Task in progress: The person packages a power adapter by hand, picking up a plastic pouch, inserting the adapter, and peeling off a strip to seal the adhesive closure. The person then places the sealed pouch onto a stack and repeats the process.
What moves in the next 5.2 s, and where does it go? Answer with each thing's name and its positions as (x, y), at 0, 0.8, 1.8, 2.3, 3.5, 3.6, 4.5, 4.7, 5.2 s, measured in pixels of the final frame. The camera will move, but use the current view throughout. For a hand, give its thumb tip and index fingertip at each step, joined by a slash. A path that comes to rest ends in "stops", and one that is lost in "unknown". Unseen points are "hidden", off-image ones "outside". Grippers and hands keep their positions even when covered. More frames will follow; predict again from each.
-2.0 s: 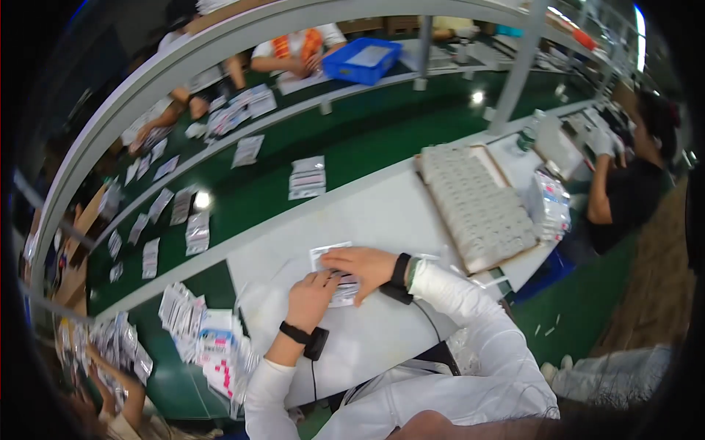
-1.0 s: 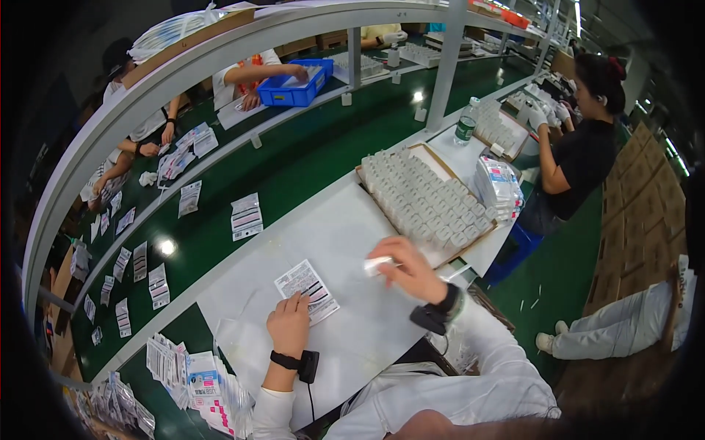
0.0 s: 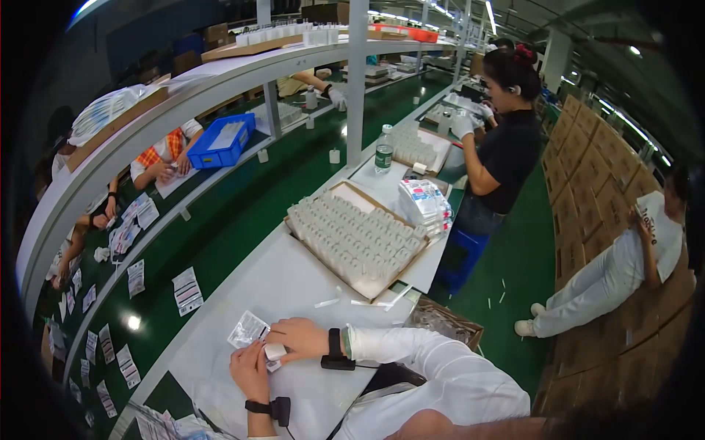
left hand: (264, 353)/(261, 345) (261, 341)/(258, 332) (274, 375)/(266, 353) (282, 378)/(271, 354) (286, 379)/(276, 359) (287, 378)/(278, 357) (282, 379)/(266, 356) (281, 370)/(267, 353) (268, 362)/(263, 353)
right hand: (287, 360)/(268, 342) (278, 337)/(265, 329) (301, 341)/(285, 332) (284, 333)/(277, 332) (285, 363)/(282, 359) (292, 357)/(289, 352) (301, 323)/(282, 329) (302, 334)/(282, 328) (299, 324)/(285, 325)

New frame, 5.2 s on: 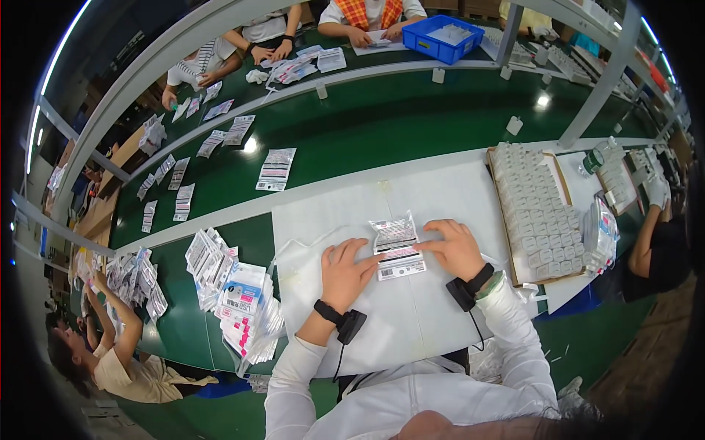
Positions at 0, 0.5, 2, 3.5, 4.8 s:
printed plastic pouch: (398, 246) (396, 233) (381, 157) stops
printed plastic pouch: (241, 296) hidden (406, 252) (409, 250) (406, 232)
white power adapter: hidden hidden hidden (530, 236) (416, 248)
left hand: (375, 267)/(377, 255) (274, 285)/(268, 277) (402, 267)/(406, 250) (400, 260)/(405, 252) (407, 254)/(409, 247)
right hand: (431, 253)/(419, 244) (403, 210)/(380, 179) (415, 232)/(403, 204) (529, 249)/(530, 228) (413, 261)/(422, 241)

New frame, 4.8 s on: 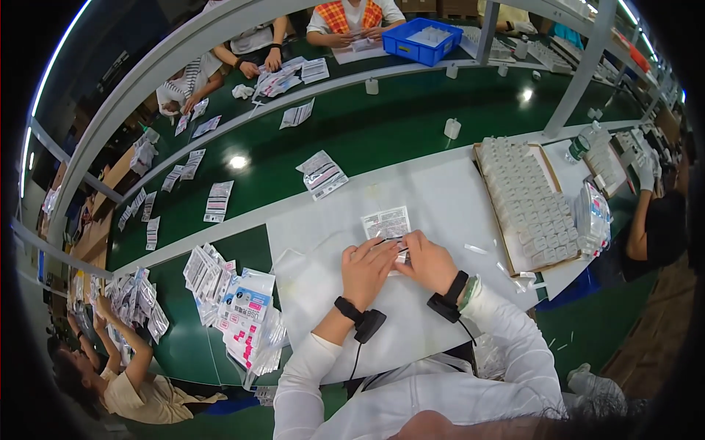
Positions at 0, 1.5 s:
left hand: (392, 259)/(394, 251) (370, 277)/(377, 257)
right hand: (399, 265)/(406, 244) (416, 266)/(403, 247)

